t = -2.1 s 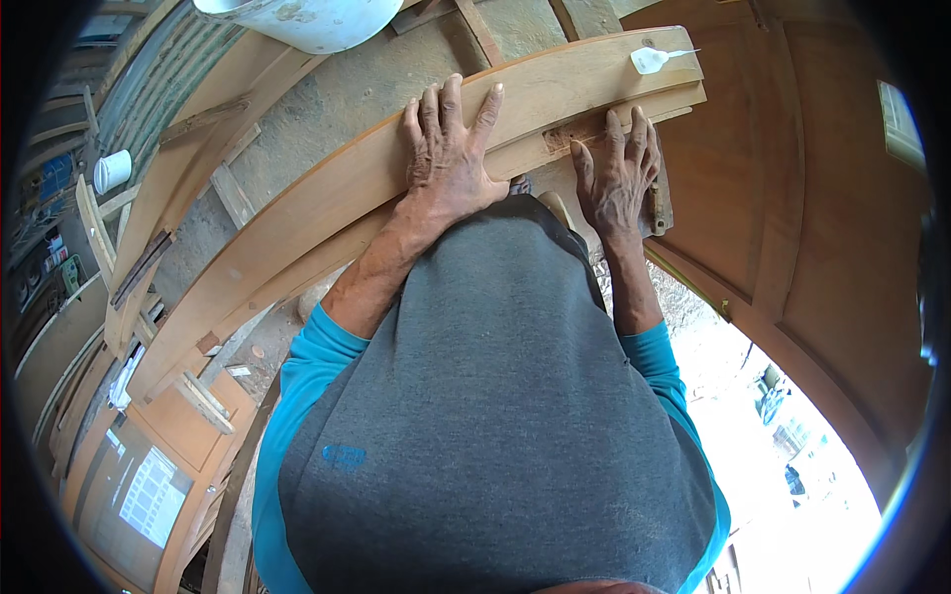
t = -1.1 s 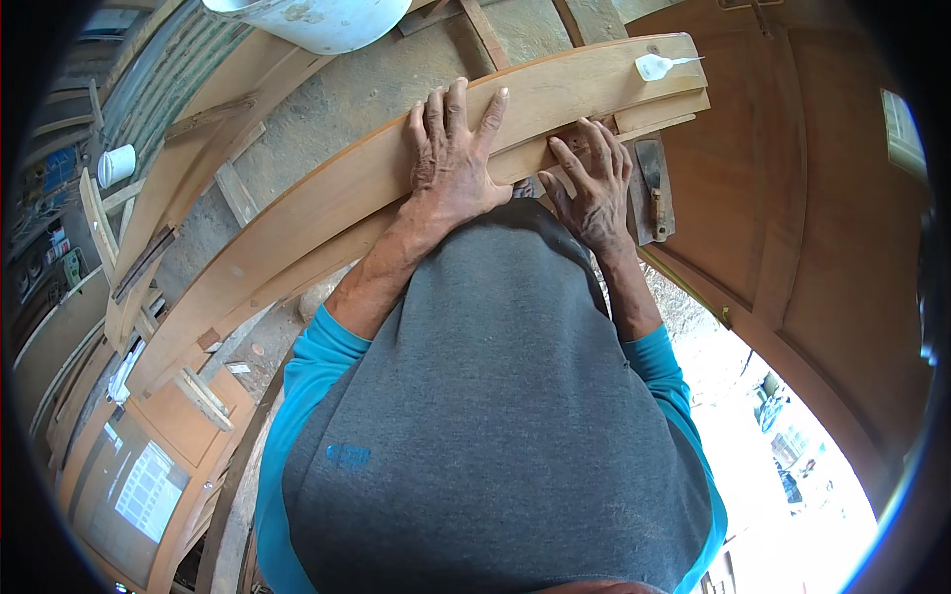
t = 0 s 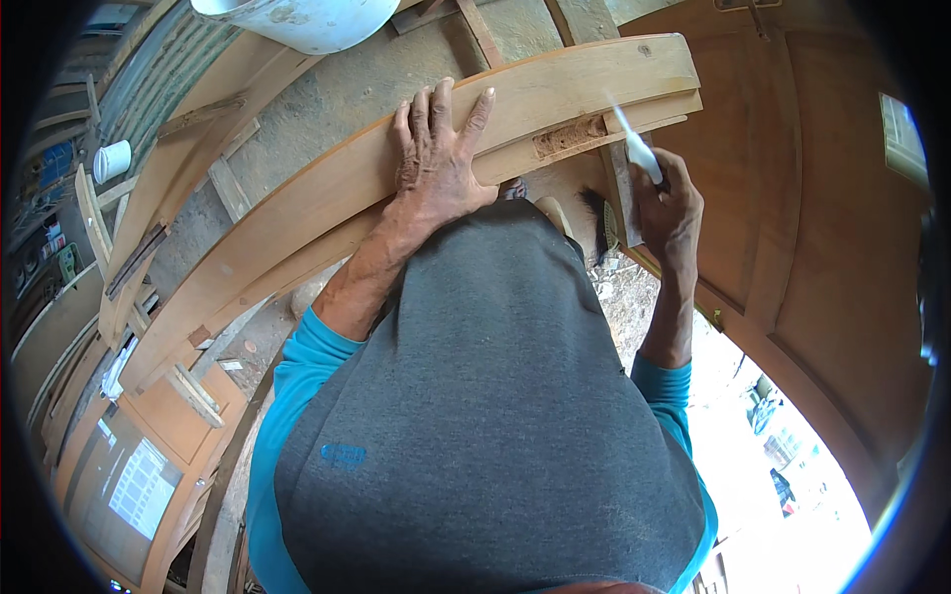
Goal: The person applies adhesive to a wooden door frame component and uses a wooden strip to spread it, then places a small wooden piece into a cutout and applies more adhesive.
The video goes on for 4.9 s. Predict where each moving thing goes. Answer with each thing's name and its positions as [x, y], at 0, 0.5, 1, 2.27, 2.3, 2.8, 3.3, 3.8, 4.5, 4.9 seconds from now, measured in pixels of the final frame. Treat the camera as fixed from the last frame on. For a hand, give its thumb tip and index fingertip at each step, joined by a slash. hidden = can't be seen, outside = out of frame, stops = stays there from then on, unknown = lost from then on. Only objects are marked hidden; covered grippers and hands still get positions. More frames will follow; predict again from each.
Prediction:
small white glue bottle with nozzle: [640, 154] [644, 184] [629, 184] [616, 186] [617, 185] [653, 168] [636, 167] [649, 162] [642, 172] [650, 167]
right hand: [637, 165]/[649, 148] [637, 180]/[644, 179] [620, 180]/[628, 177] [607, 182]/[618, 179] [608, 181]/[618, 178] [645, 160]/[652, 164] [628, 159]/[634, 159] [641, 155]/[647, 158] [633, 165]/[640, 168] [643, 158]/[652, 166]

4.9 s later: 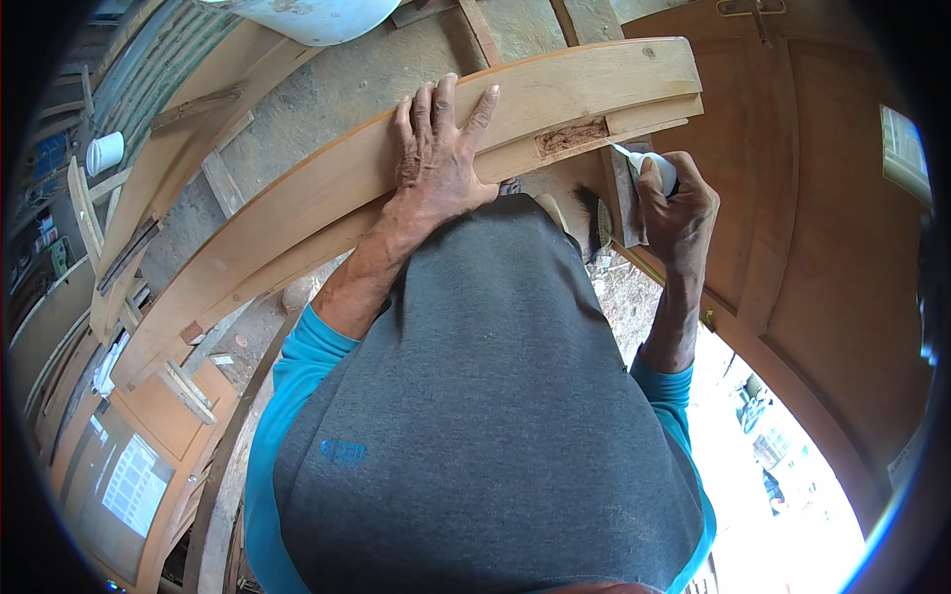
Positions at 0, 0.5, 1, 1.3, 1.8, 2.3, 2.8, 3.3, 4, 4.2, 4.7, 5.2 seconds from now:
small white glue bottle with nozzle: [652, 171] [634, 177] [609, 181] [600, 174] [615, 175] [640, 169] [618, 171] [642, 163] [613, 177] [613, 175] [636, 167] [639, 166]
right hand: [646, 162]/[654, 169] [624, 169]/[632, 173] [594, 177]/[605, 177] [589, 171]/[600, 169] [602, 170]/[613, 171] [632, 162]/[639, 166] [608, 165]/[620, 171] [634, 154]/[641, 162] [603, 172]/[612, 171] [601, 169]/[612, 169] [624, 163]/[633, 164] [629, 160]/[637, 163]

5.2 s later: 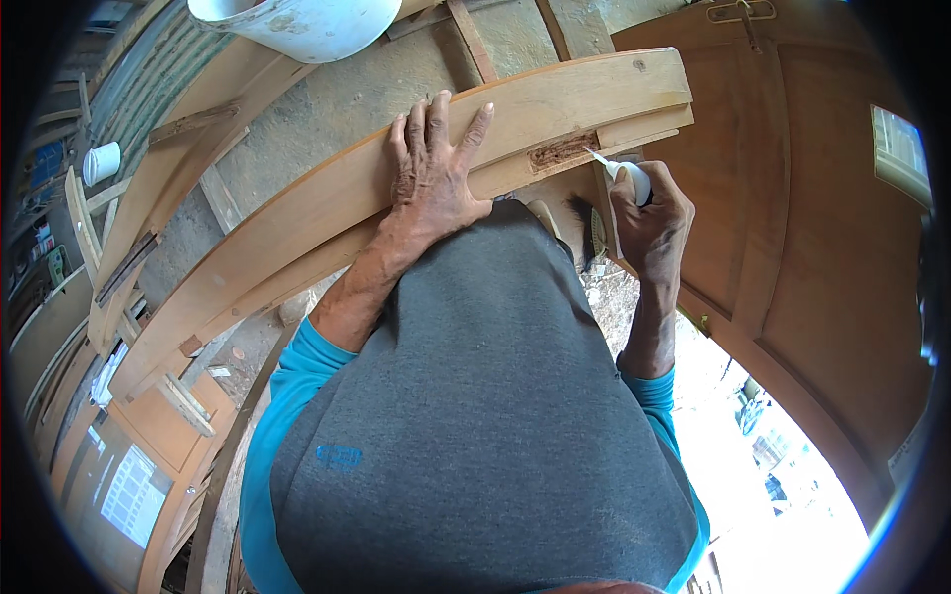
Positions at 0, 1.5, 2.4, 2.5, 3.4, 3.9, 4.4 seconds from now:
small white glue bottle with nozzle: [630, 180] [601, 195] [588, 191] [587, 189] [592, 186] [607, 185] [601, 184]
right hand: [620, 174]/[628, 177] [587, 191]/[599, 193] [576, 187]/[585, 182] [574, 185]/[584, 178] [579, 177]/[588, 177] [597, 180]/[606, 182] [592, 179]/[601, 181]

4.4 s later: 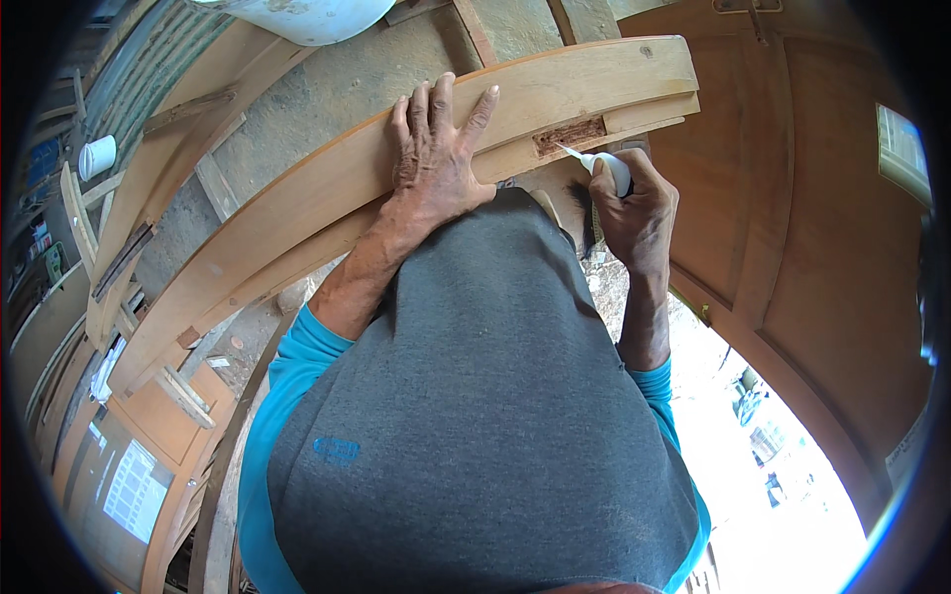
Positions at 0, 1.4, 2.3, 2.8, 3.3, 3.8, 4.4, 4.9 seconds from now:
small white glue bottle with nozzle: [608, 169] [630, 159] [650, 149] [647, 158] [639, 162] [660, 156] [706, 158] [697, 158]
right hand: [599, 164]/[608, 166] [622, 152]/[626, 155] [646, 143]/[650, 149] [640, 149]/[644, 157] [631, 153]/[636, 159] [660, 147]/[656, 152] [703, 169]/[701, 143] [682, 158]/[686, 143]

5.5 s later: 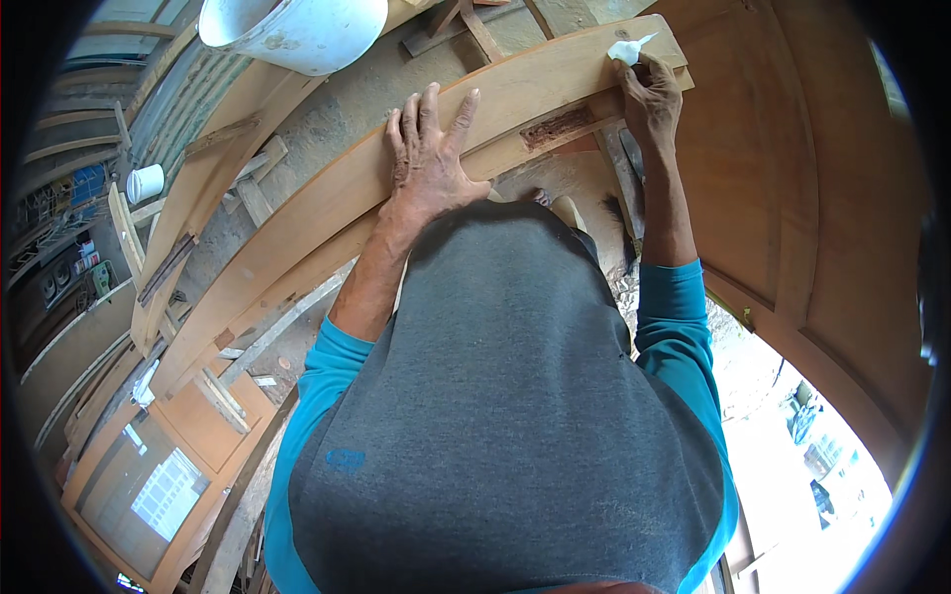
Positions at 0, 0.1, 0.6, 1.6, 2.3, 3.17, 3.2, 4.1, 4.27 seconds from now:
metal putty knife with wooden handle: [644, 177] [644, 177] [644, 177] [643, 162] [636, 175] [631, 169] [627, 169] [631, 163] [631, 163]
right hand: [618, 63]/[631, 50] [617, 66]/[630, 51] [581, 154]/[575, 161] [620, 184]/[648, 163] [629, 202]/[646, 178] [622, 181]/[632, 167] [607, 185]/[615, 169] [470, 197]/[463, 202] [470, 196]/[462, 201]

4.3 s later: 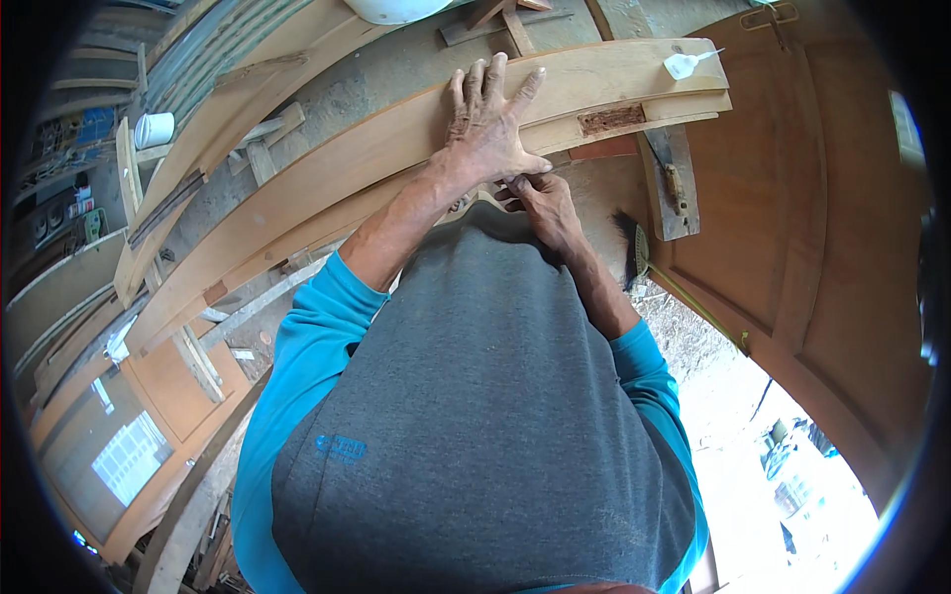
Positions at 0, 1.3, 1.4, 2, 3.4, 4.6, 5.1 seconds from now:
left hand: [538, 165]/[541, 71] [448, 189]/[441, 109] [448, 189]/[441, 109] [446, 195]/[448, 113] [454, 198]/[452, 118] outside outside
right hand: [512, 175]/[500, 181] [515, 167]/[512, 174] [515, 167]/[512, 174] [521, 168]/[521, 177] [529, 173]/[527, 182] [515, 166]/[515, 177] [511, 166]/[510, 172]

